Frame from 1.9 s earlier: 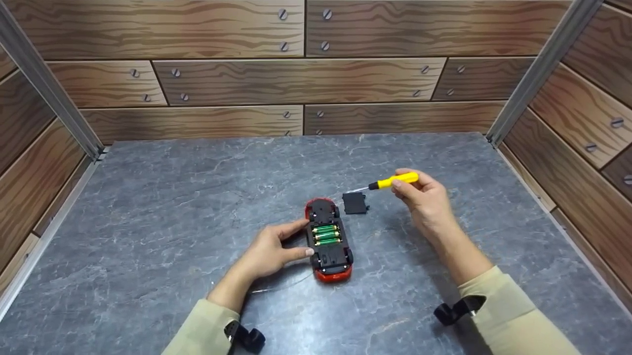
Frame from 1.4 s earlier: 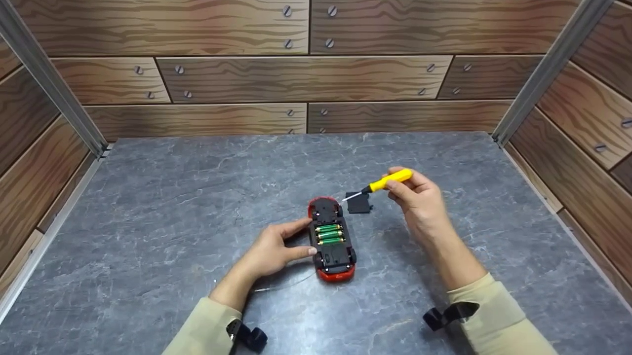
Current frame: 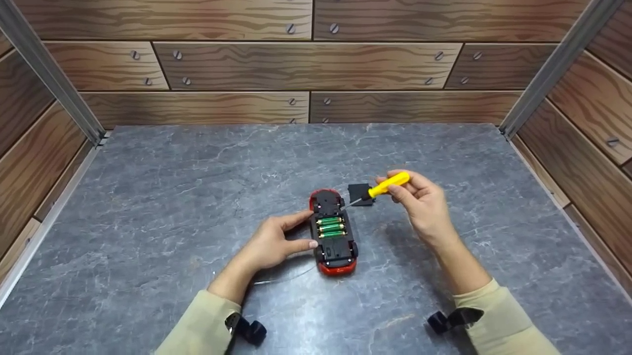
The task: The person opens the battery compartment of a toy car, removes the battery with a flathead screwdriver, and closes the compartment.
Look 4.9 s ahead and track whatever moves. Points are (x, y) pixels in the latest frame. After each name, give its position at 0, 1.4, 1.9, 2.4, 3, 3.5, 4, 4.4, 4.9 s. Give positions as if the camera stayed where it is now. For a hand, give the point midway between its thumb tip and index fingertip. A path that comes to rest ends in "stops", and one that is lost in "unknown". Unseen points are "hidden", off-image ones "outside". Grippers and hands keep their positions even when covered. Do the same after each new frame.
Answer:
yellow-handled screwdriver: (380, 188) (371, 198) (369, 199) (366, 200) (368, 199) (365, 201) (361, 198) (356, 198) (361, 197)
right hand: (394, 185) (384, 195) (381, 197) (377, 198) (379, 197) (377, 198) (370, 198) (363, 198) (369, 195)

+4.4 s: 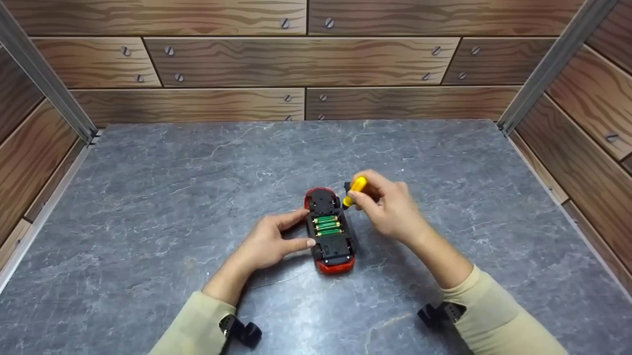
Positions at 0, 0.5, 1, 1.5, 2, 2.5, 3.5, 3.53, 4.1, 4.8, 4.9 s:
yellow-handled screwdriver: (352, 196) (357, 195) (359, 194) (368, 195) (369, 195) (363, 200) (371, 195) (372, 194) (372, 197) (366, 200) (365, 201)
right hand: (359, 196) (365, 192) (370, 191) (380, 191) (382, 193) (376, 198) (383, 192) (385, 191) (385, 191) (377, 196) (376, 197)

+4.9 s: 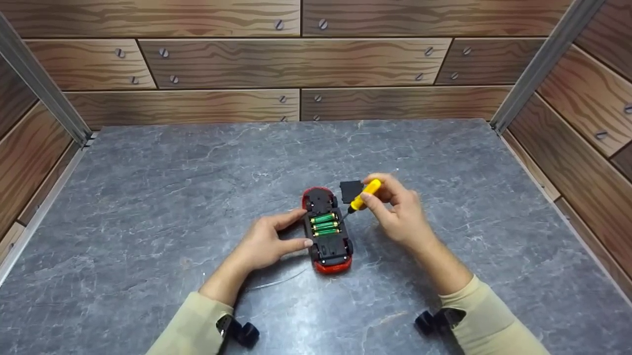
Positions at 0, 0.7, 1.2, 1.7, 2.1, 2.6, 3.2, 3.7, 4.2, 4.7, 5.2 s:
right hand: (371, 195) (371, 197) (374, 197) (378, 199) (381, 199) (382, 198) (384, 197) stops

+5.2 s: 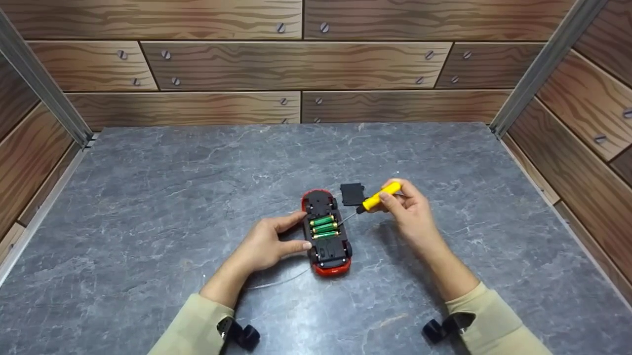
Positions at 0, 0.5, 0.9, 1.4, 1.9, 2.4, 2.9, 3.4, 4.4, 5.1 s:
right hand: (387, 197) (387, 197) (387, 196) (388, 196) (389, 196) (390, 195) (391, 193) (386, 198) (378, 204) (374, 205)

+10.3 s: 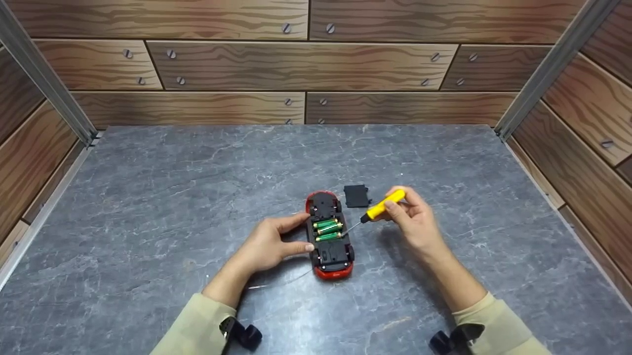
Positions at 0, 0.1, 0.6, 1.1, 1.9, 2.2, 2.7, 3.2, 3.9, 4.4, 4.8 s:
yellow-handled screwdriver: (376, 210) (378, 211) (386, 209) (403, 198) (406, 175) (410, 175) (404, 184) (398, 188) (397, 190) (415, 196) (415, 196)
right hand: (391, 205) (391, 205) (396, 203) (413, 192) (416, 180) (417, 181) (414, 189) (412, 194) (410, 195) (408, 184) (372, 200)

